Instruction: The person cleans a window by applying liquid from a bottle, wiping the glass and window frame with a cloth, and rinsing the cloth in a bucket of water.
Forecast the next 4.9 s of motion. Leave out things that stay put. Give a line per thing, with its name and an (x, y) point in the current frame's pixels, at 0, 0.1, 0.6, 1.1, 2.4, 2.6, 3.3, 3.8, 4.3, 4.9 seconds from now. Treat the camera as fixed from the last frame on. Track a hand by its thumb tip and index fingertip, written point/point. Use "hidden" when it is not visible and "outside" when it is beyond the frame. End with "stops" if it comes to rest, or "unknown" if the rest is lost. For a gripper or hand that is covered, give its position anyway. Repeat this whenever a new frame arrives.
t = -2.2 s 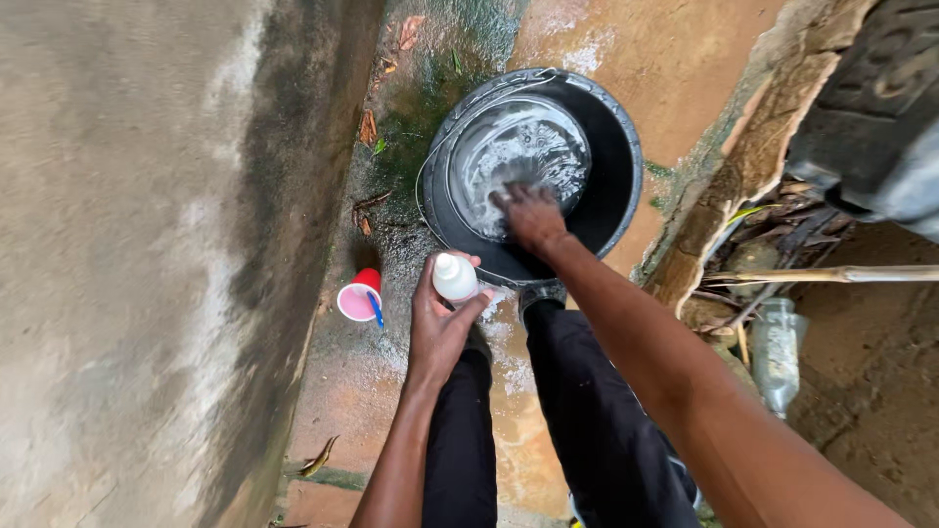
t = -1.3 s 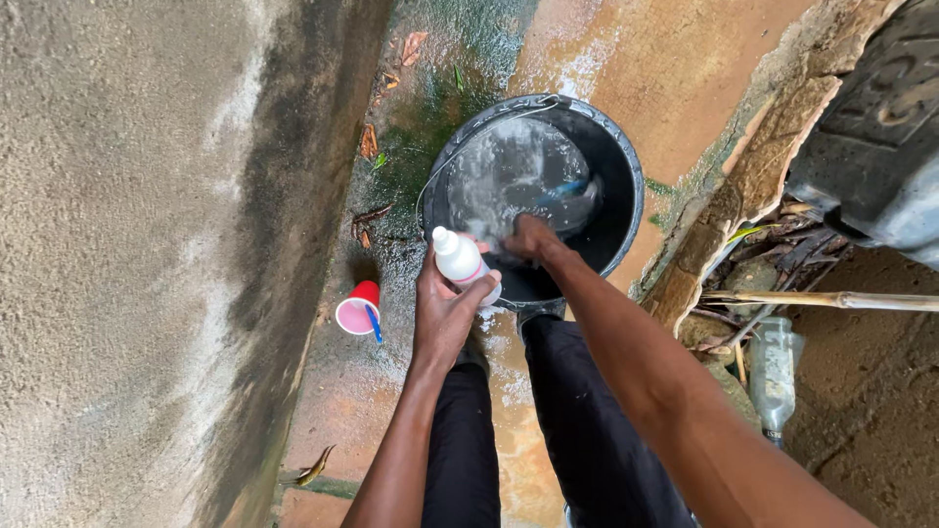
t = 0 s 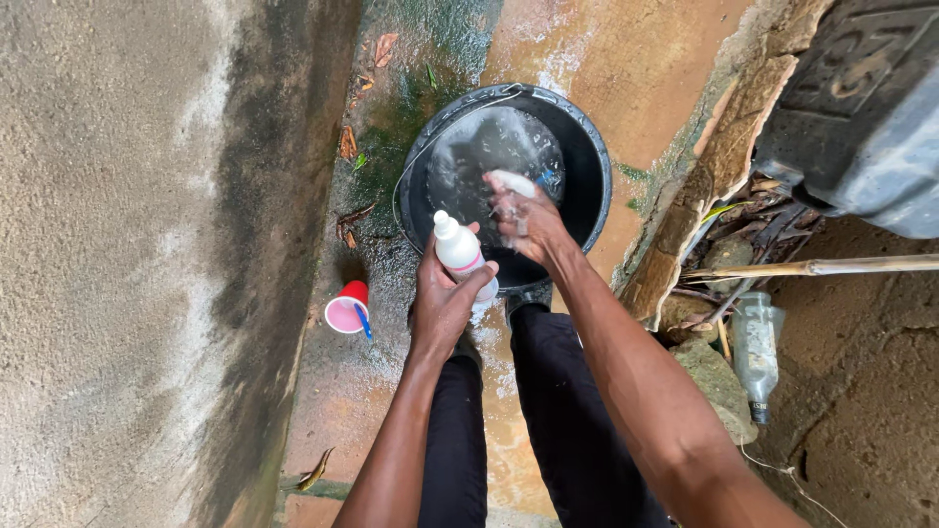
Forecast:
white spray bottle with pink label: (464, 255) (467, 259) (463, 266) (474, 194) hidden hidden hidden hidden hidden hidden
white cloth: (512, 191) (515, 190) (509, 215) (525, 134) hidden hidden hidden hidden hidden hidden
left hand: (493, 267)/(466, 221) (497, 271)/(469, 225) (503, 274)/(465, 230) (537, 210)/(474, 143) unknown
right hand: (495, 191)/(487, 180) (496, 183)/(492, 190) (506, 178)/(492, 189) (526, 119)/(534, 146) unknown

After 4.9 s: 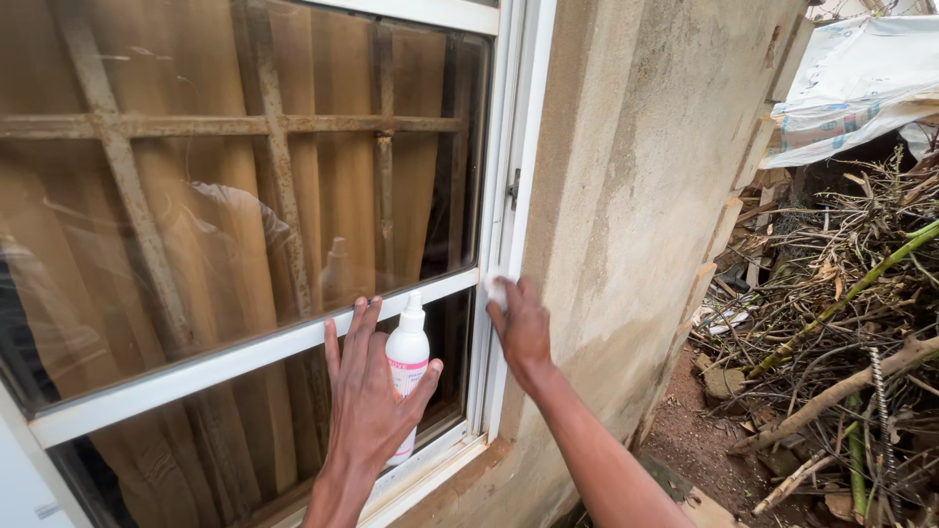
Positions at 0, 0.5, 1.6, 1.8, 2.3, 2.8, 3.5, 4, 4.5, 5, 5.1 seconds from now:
white spray bottle with pink label: (406, 381) (394, 386) (306, 444) (308, 434) (264, 481) outside (302, 491) (374, 420) (348, 317) outside outside
white cloth: (496, 290) (500, 227) (460, 293) (422, 308) (421, 297) (119, 428) (475, 284) (504, 174) (500, 133) outside outside
left hand: (437, 365)/(396, 343) (422, 376)/(385, 354) (345, 418)/(306, 394) (346, 412)/(305, 386) (308, 446)/(243, 393) outside (337, 448)/(264, 401) (407, 391)/(353, 351) (393, 279)/(325, 222) (46, 40)/outside outside
right hand: (491, 297)/(496, 273) (509, 263)/(501, 229) (462, 310)/(464, 287) (438, 326)/(430, 305) (420, 323)/(416, 285) (142, 476)/(112, 426) (475, 303)/(475, 274) (514, 197)/(520, 178) (508, 149)/(516, 133) (504, 17)/outside (460, 3)/outside

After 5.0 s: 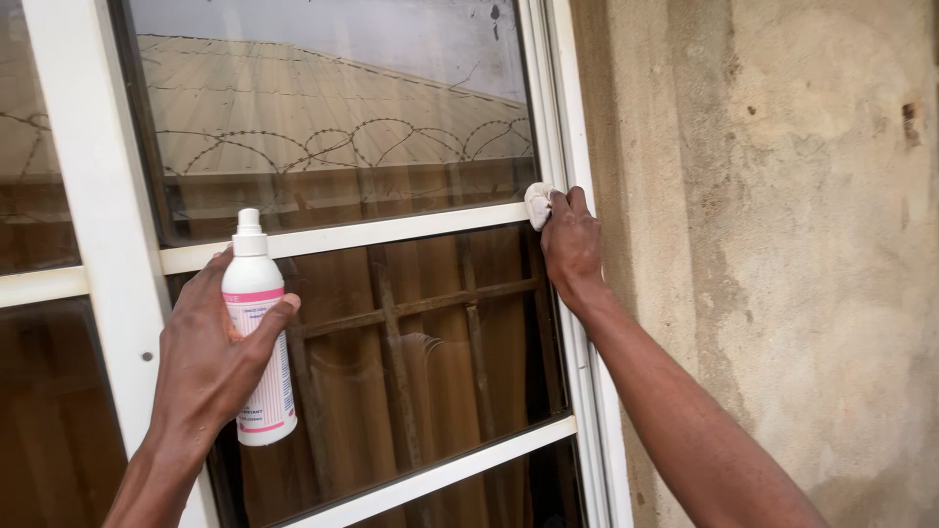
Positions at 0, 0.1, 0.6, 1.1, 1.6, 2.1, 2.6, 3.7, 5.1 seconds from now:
white spray bottle with pink label: (258, 331) (231, 345) (149, 419) (121, 478) outside outside outside outside outside
white cloth: (538, 204) (501, 205) (191, 260) (178, 281) (193, 402) (138, 456) outside outside outside
left hand: (300, 303)/(243, 263) (269, 310)/(232, 289) (188, 371)/(162, 380) (160, 423)/(142, 419) outside outside outside outside outside
right hand: (551, 214)/(548, 197) (513, 217)/(510, 197) (224, 272)/(208, 234) (190, 289)/(176, 273) (209, 426)/(204, 406) (152, 471)/(162, 425) outside outside outside

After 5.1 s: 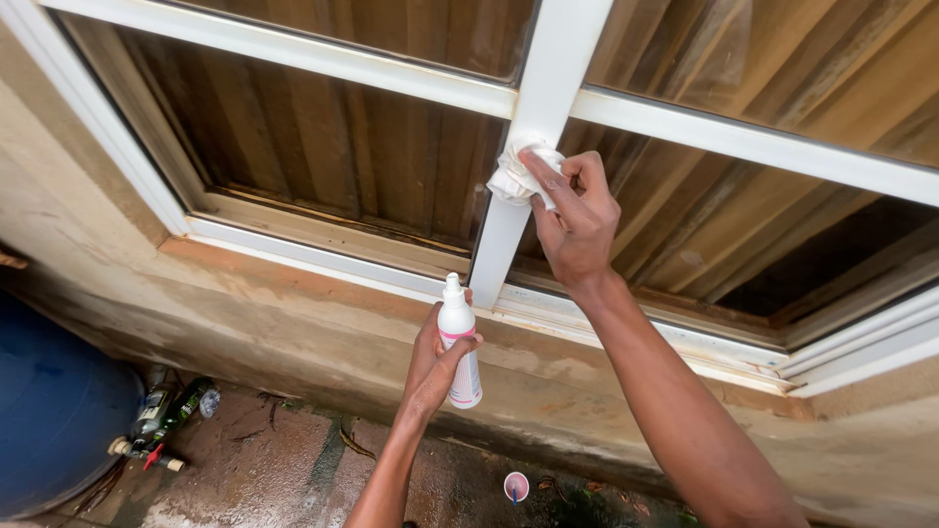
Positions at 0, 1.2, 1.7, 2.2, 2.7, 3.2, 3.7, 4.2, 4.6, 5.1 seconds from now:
white spray bottle with pink label: (459, 342) (495, 330) (524, 312) (573, 283) (596, 227) (630, 147) (573, 138) (577, 2) (552, 50) (503, 88)
white cloth: (522, 172) (543, 245) (530, 288) (616, 88) (652, 54) outside outside outside outside outside
left hand: (477, 342)/(468, 294) (515, 321)/(487, 269) (544, 306)/(501, 246) (600, 274)/(548, 208) (629, 223)/(577, 144) (678, 138)/(643, 21) (630, 129)/(600, 44) outside (628, 17)/outside (550, 71)/(529, 8)
right hand: (538, 207)/(527, 169) (530, 255)/(543, 239) (529, 291)/(536, 266) (593, 146)/(626, 87) (618, 114)/(658, 37) outside (635, 56)/outside outside outside (578, 81)/outside

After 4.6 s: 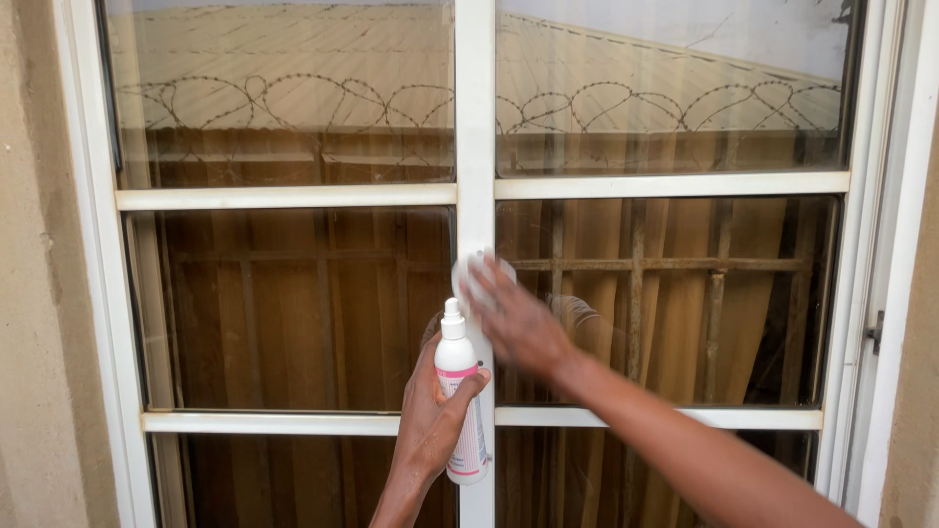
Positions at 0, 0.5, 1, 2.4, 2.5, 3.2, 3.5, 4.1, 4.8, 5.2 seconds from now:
white spray bottle with pink label: (459, 393) (441, 415) outside outside outside outside outside outside outside outside
white cloth: (481, 277) (477, 357) (479, 367) outside outside outside outside outside outside outside
left hand: (484, 375)/(457, 326) (462, 402)/(448, 377) outside outside outside outside outside outside outside outside
right hand: (480, 319)/(462, 281) (487, 405)/(461, 368) (485, 412)/(461, 382) outside outside outside outside outside outside outside

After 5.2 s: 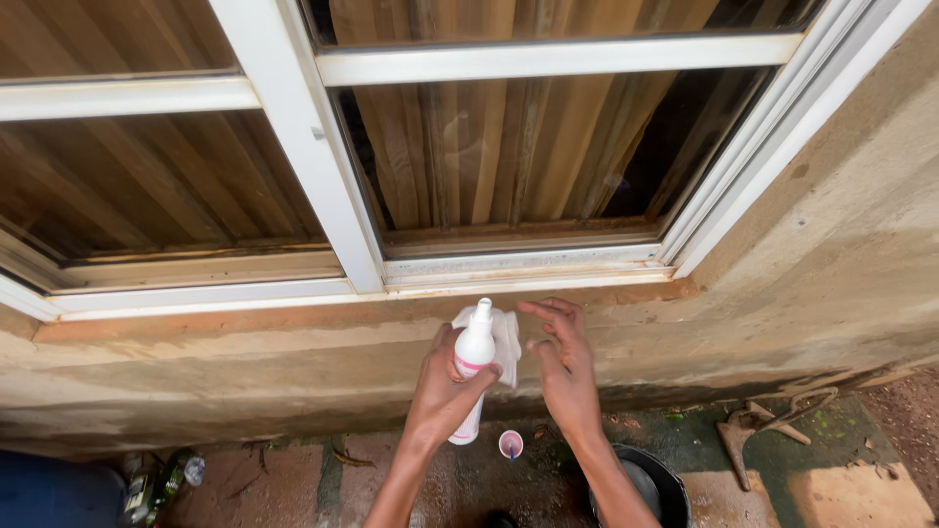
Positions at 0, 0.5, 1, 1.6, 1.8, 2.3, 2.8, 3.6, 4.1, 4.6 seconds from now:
white spray bottle with pink label: (472, 370) (499, 298) (518, 214) (628, 34) (646, 39) (425, 279) (398, 286) (381, 216) (403, 216) (425, 185)
white cloth: (499, 340) (458, 262) (461, 219) (438, 254) (429, 254) (497, 264) (455, 232) outside outside outside
left hand: (501, 368)/(488, 339) (519, 349)/(481, 285) (527, 310)/(480, 236) (461, 284)/(451, 250) (448, 277)/(436, 248) (449, 296)/(451, 237) (425, 327)/(443, 262) (408, 255)/(416, 214) (415, 239)/(440, 209) (459, 213)/(458, 164)
right hand: (531, 344)/(517, 307) (517, 268)/(519, 213) (493, 205)/(601, 45) outside outside (407, 282)/(439, 181) (457, 273)/(441, 214) outside outside outside

